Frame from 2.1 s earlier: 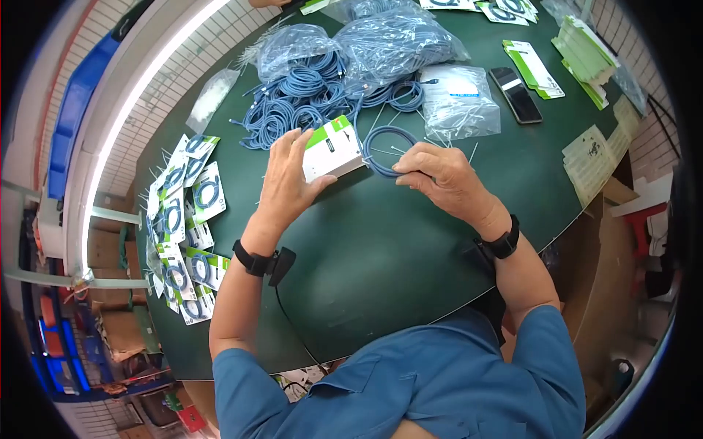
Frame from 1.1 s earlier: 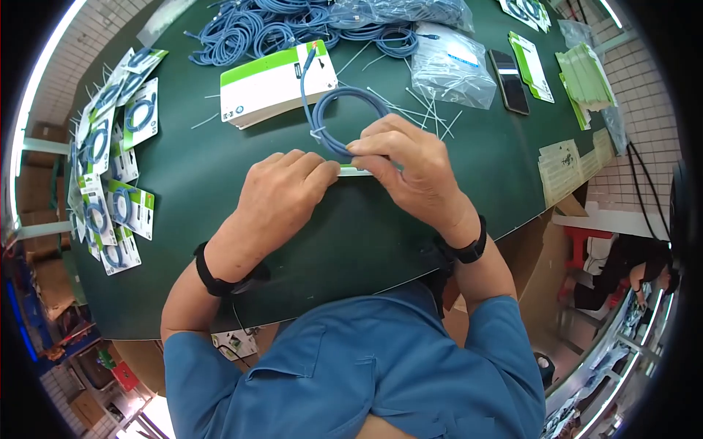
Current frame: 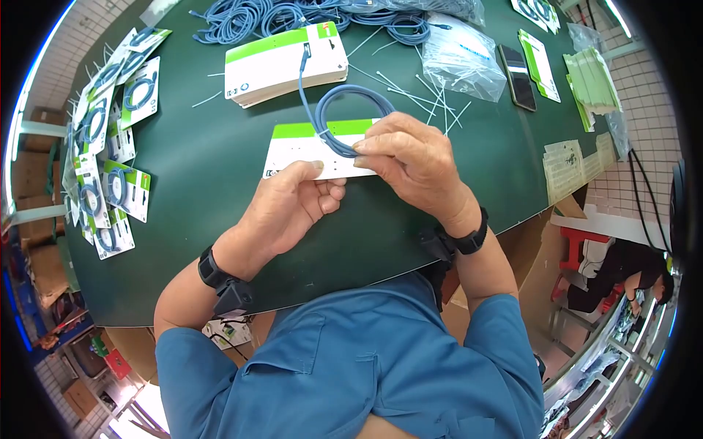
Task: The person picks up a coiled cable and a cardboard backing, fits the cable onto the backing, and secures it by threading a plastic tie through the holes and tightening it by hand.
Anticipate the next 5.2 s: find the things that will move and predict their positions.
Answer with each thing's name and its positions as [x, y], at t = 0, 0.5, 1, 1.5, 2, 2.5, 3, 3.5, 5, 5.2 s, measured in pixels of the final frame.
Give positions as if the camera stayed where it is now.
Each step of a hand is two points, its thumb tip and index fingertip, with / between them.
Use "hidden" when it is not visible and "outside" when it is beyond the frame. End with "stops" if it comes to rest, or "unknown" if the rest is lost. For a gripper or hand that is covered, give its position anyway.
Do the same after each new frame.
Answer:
coiled blue cable: [354, 121] [354, 109] [329, 122] [325, 123] [329, 123] [322, 119] [313, 111] [314, 111] [416, 297] hidden
green and white backing card: [333, 149] [352, 119] [325, 129] [325, 135] [328, 134] [321, 127] [322, 114] [324, 112] [368, 203] [372, 218]
white plastic zip tie: hidden hidden hidden hidden hidden hidden [401, 89] [394, 83] [422, 115] [426, 143]
left hand: [317, 162]/[339, 158] [349, 148]/[357, 138] [333, 126]/[326, 120] [320, 116]/[324, 125] [325, 122]/[327, 126] [321, 121]/[318, 113] [310, 113]/[306, 103] [311, 113]/[306, 105] [335, 208]/[358, 180] [340, 221]/[364, 199]
right hand: [360, 160]/[362, 145] [364, 153]/[361, 132] [335, 165]/[331, 144] [337, 162]/[337, 144] [335, 164]/[334, 147] [343, 152]/[341, 134] [423, 97]/[421, 85] [411, 95]/[418, 95] [395, 117]/[400, 105] [391, 143]/[401, 131]

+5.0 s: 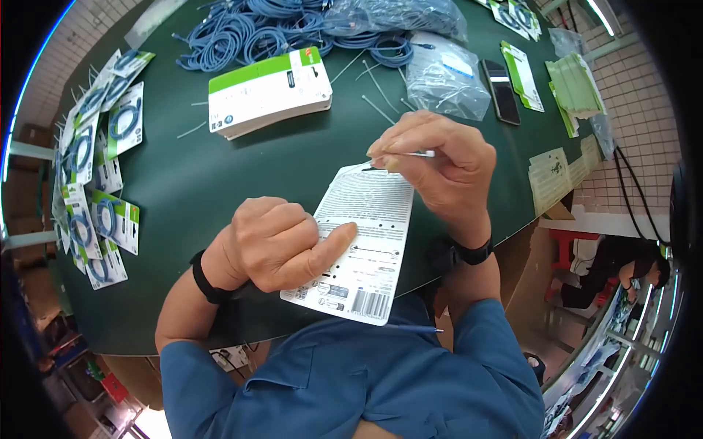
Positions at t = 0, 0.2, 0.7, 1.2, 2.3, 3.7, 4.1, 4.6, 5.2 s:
coiled blue cable: [409, 328] hidden hidden hidden [335, 187] [320, 108] [330, 114] [339, 115] [344, 113]
green and white backing card: [358, 241] [362, 256] [359, 258] [362, 259] [317, 159] [329, 110] [334, 110] [337, 113] [345, 112]
white plastic zip tie: [409, 155] [413, 188] [403, 198] [381, 206] [317, 219] [314, 174] [326, 177] [345, 164] [344, 179]
left hand: [326, 247]/[347, 221] [332, 260]/[354, 240] [332, 261]/[354, 239] [334, 266]/[355, 245] [328, 189]/[316, 163] [321, 110]/[318, 101] [324, 113]/[320, 101] [329, 121]/[326, 110] [335, 123]/[327, 111]
right hand: [382, 158]/[387, 147] [379, 188]/[389, 178] [375, 205]/[381, 190] [358, 214]/[367, 202] [418, 118]/[436, 94] [319, 190]/[321, 186] [330, 168]/[329, 164] [345, 160]/[341, 152] [345, 159]/[344, 154]

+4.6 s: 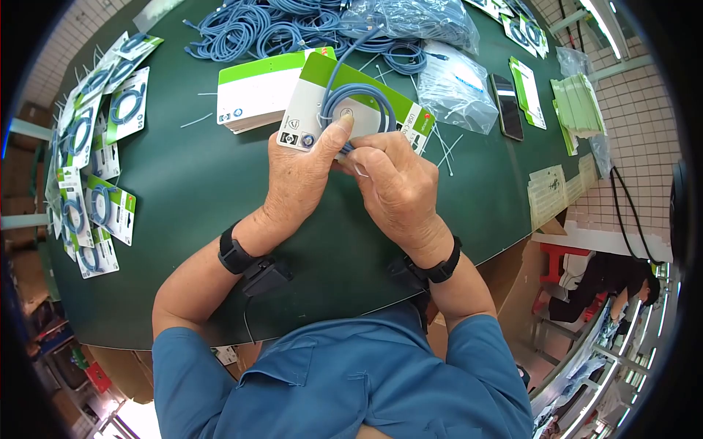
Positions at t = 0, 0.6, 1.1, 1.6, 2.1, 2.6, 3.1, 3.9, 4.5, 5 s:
green and white backing card: [355, 116] [363, 116] [365, 113] [362, 109] [361, 111] [372, 120] [361, 113] [359, 109] [360, 110] [366, 118]
white plastic zip tie: [358, 169] [357, 184] [357, 193] [355, 201] [353, 202] [384, 142] [369, 131] [363, 168] stops
left hand: [347, 124]/[343, 113] [352, 127]/[345, 114] [349, 124]/[343, 108] [344, 115]/[335, 96] [345, 118]/[333, 92] [361, 132]/[355, 121] [351, 125]/[348, 115] [353, 126]/[349, 118] [354, 127]/[350, 118] [357, 136]/[357, 129]
right hand: [358, 165]/[356, 156] [359, 163]/[360, 159] [355, 171]/[357, 165] [345, 184]/[354, 182] [343, 186]/[355, 185] [371, 151]/[387, 147] [370, 145]/[364, 133] [374, 164]/[368, 162] [376, 160]/[370, 155] [366, 155]/[366, 150]

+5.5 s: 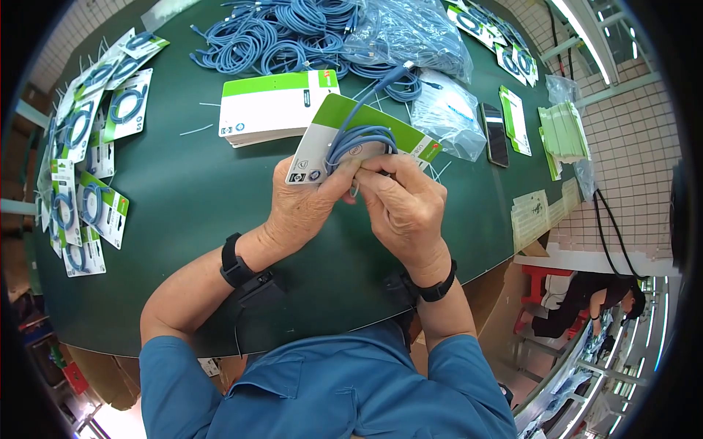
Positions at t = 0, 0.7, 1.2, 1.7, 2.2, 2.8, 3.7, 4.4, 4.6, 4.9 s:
coiled blue cable: [361, 150] [371, 165] [380, 182] [381, 186] [379, 182] [373, 202] [374, 170] [367, 187] [366, 181] [360, 183]
green and white backing card: [361, 144] [384, 159] [392, 177] [393, 178] [388, 177] [380, 192] [382, 168] [370, 182] [371, 175] [365, 173]
white plastic zip tie: [355, 190] [360, 197] [373, 211] [362, 211] [366, 206] [383, 175] [370, 193] [363, 201] [364, 194] [357, 193]
left hand: [355, 163]/[355, 155] [366, 166]/[363, 147] [375, 181]/[373, 160] [377, 183]/[373, 164] [376, 186]/[372, 166] [367, 203]/[368, 178] [354, 159]/[335, 98] [338, 174]/[368, 147] [338, 174]/[365, 148] [335, 178]/[350, 166]
right hand: [366, 180]/[364, 172] [427, 141]/[415, 133] [420, 200]/[388, 172] [396, 200]/[383, 179] [389, 184]/[378, 159] [387, 161]/[384, 164] [412, 158]/[411, 145] [382, 179]/[394, 162] [380, 177]/[397, 167] [373, 180]/[391, 171]

